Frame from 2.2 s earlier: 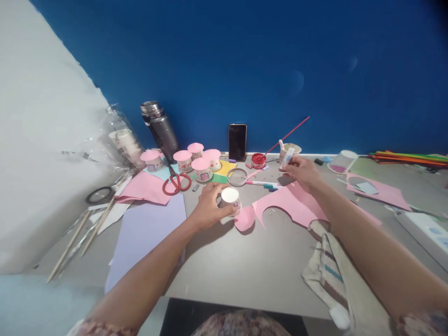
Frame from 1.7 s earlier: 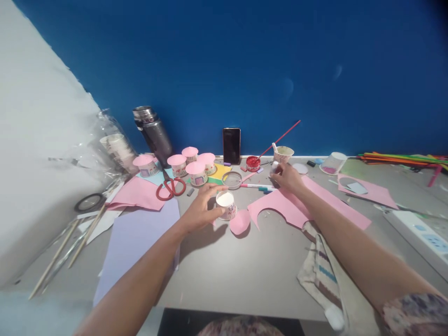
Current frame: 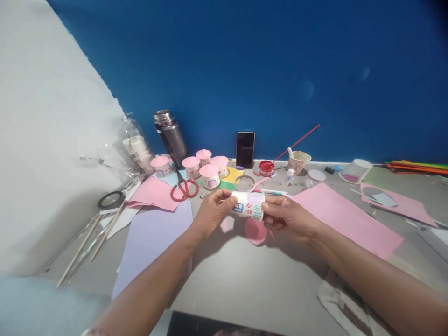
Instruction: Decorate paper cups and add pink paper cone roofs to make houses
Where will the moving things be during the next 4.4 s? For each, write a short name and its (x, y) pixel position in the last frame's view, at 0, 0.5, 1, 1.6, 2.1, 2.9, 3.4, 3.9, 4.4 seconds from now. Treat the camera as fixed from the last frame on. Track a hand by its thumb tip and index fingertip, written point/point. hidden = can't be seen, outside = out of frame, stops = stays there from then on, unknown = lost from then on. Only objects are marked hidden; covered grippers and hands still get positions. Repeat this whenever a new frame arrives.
decorated paper cup: (248, 204) (248, 203) (247, 205) (247, 203) (235, 196) (252, 194) (277, 171) (269, 193) (259, 204)
pink paper cone roof: (256, 231) (256, 231) (256, 231) (256, 231) (256, 231) (256, 231) (259, 229) (253, 213) (246, 215)
left hand: (239, 198)/(235, 200) (239, 199)/(237, 199) (240, 194)/(239, 210) (238, 193)/(239, 203) (230, 199)/(222, 178) (237, 199)/(233, 185) (253, 217)/(258, 220) (241, 209)/(238, 210) (241, 207)/(234, 208)
right hand: (261, 204)/(258, 214) (263, 194)/(259, 204) (258, 205)/(263, 220) (261, 201)/(255, 204) (279, 219)/(268, 224) (268, 196)/(272, 202) (293, 170)/(303, 176) (287, 191)/(290, 197) (281, 208)/(284, 216)

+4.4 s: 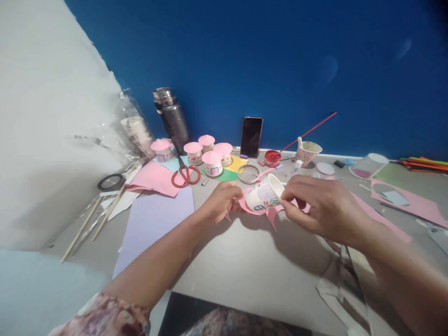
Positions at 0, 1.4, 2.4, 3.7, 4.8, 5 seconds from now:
decorated paper cup: (265, 194) (263, 199) (256, 200) (260, 206) stops
left hand: (245, 196)/(237, 197) (245, 179)/(269, 194) (243, 179)/(264, 191) (245, 183)/(265, 191) (239, 180)/(265, 189) (239, 179)/(266, 189)
right hand: (288, 200)/(290, 209) (280, 202)/(288, 216) (270, 211)/(276, 218) (267, 215)/(261, 194) stops

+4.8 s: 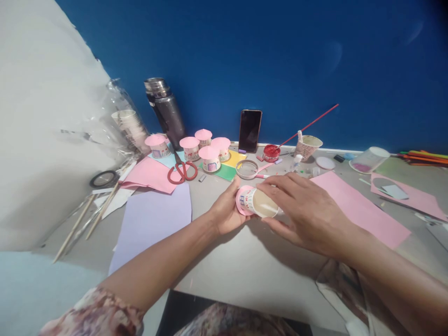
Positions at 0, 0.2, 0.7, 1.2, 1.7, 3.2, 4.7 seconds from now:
decorated paper cup: (258, 201) (257, 201) (260, 201) (263, 202) (266, 199) (281, 176) (267, 169)
pink paper cone roof: (242, 200) (242, 199) (245, 198) (247, 198) (250, 196) (263, 177) (247, 168)
left hand: (237, 175)/(264, 185) (237, 174)/(264, 185) (239, 175)/(265, 188) (244, 174)/(271, 189) (242, 175)/(263, 191) (257, 192)/(248, 162) (234, 168)/(241, 170)
right hand: (266, 212)/(259, 190) (266, 211)/(257, 189) (270, 211)/(260, 193) (270, 211)/(260, 194) (274, 207)/(264, 190) (286, 169)/(276, 167) (278, 173)/(280, 159)

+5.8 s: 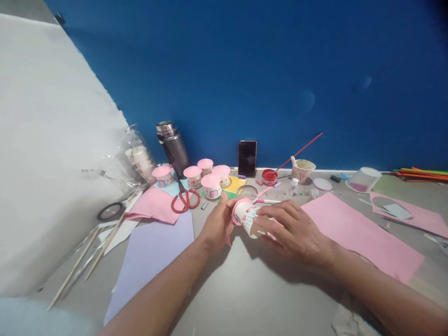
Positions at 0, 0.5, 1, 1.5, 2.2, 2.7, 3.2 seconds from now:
decorated paper cup: (249, 217) (249, 216) (271, 195) (267, 216) (262, 221) (259, 224) (245, 203)
pink paper cone roof: (238, 210) (239, 210) (253, 192) (251, 203) (262, 220) (253, 206) (243, 188)
left hand: (225, 188)/(249, 201) (234, 191)/(252, 200) (223, 190)/(241, 193) (265, 228)/(263, 209) (254, 218)/(257, 212) (250, 214)/(250, 209) (233, 202)/(235, 202)
right hand: (265, 230)/(256, 223) (265, 227)/(256, 219) (280, 193)/(274, 190) (272, 204)/(263, 207) (274, 210)/(265, 214) (265, 208)/(267, 213) (265, 207)/(263, 207)

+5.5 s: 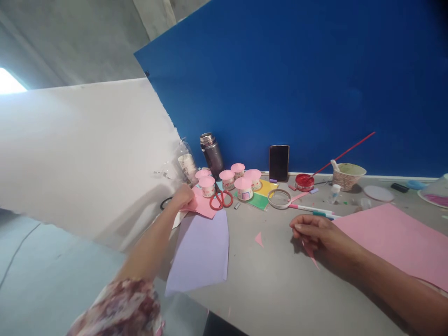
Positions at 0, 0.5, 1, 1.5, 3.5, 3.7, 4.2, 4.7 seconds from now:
large pink paper sheet with cutouts: (399, 238) (399, 238) (385, 243) (411, 261) (442, 241) (446, 243) outside outside
left hand: (200, 179)/(200, 181) (286, 263)/(290, 265) (305, 235)/(300, 234) (322, 248)/(314, 251) unknown
right hand: (293, 227)/(293, 231) (351, 167)/(353, 175) (390, 208)/(394, 206) (377, 225)/(347, 208) (354, 227)/(366, 242) (354, 227)/(368, 243) (351, 229)/(365, 243) (350, 228)/(364, 243)

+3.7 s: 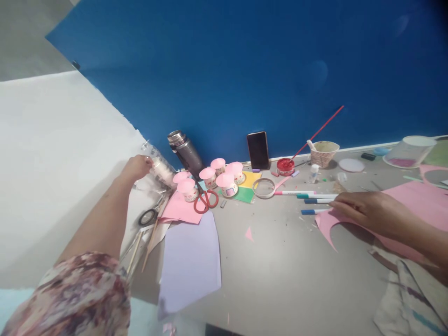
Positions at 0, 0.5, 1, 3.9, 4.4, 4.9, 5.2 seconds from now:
decorated paper cup: (190, 193) (190, 193) (190, 193) (170, 213) (186, 192) (191, 196) (191, 196)
pink paper cone roof: (186, 186) (186, 186) (186, 186) (152, 205) (179, 184) (185, 189) (185, 189)
left hand: (160, 165)/(155, 162) (152, 159)/(145, 164) (131, 160)/(130, 163) (152, 215)/(166, 181) (184, 193)/(174, 176) (192, 201)/(194, 201) (295, 238)/(277, 205)

